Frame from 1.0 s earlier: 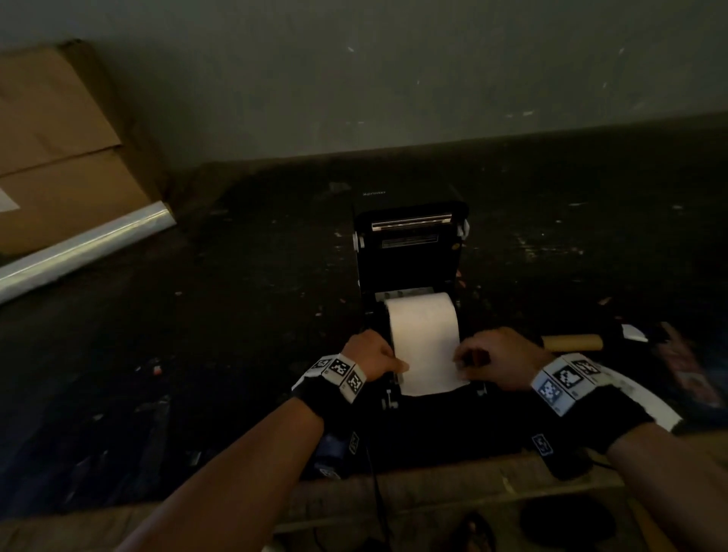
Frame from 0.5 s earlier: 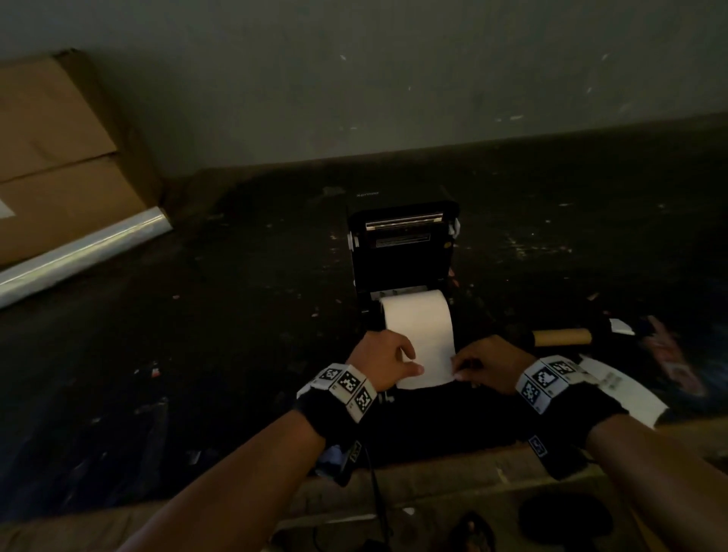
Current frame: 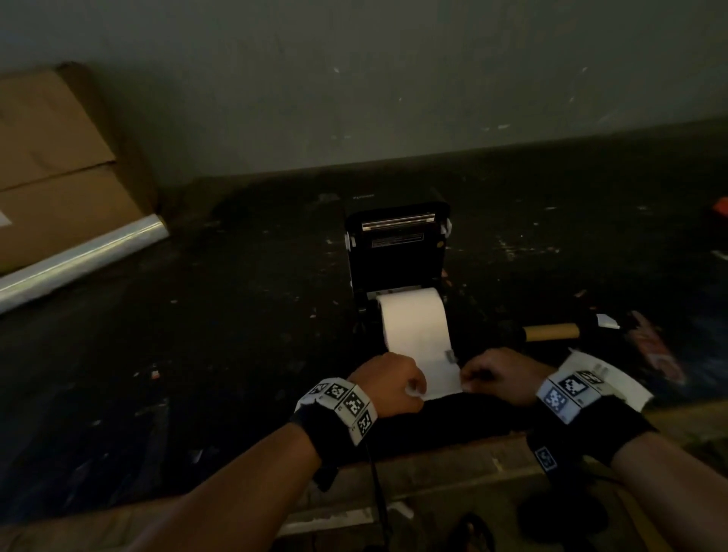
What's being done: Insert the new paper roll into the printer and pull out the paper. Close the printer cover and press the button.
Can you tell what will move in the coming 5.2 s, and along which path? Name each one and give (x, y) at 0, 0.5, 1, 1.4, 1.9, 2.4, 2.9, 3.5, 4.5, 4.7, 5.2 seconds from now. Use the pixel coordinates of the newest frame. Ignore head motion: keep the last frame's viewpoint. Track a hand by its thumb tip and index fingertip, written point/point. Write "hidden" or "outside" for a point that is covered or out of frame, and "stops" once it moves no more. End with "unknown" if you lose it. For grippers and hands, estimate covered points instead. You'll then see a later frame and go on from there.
white paper roll: (416, 336) (419, 354) (417, 347) (440, 425) stops
black printer cover: (397, 245) (397, 245) (397, 245) (397, 245) (396, 235) (416, 279) (420, 318) stops
left hand: (421, 401)/(422, 389) (420, 413)/(424, 406) (418, 425)/(417, 419) (358, 195)/(355, 187) (368, 199)/(352, 205) (378, 289)/(367, 268) (403, 375)/(379, 310) (411, 375)/(362, 314) (412, 376)/(365, 312) stops
right hand: (461, 383)/(456, 386) (466, 419)/(461, 406) (469, 417)/(466, 419) (458, 237)/(453, 236) (424, 191)/(433, 190) (455, 274)/(464, 252) (468, 363)/(480, 318) (456, 351)/(473, 316) (454, 351)/(468, 315) stops

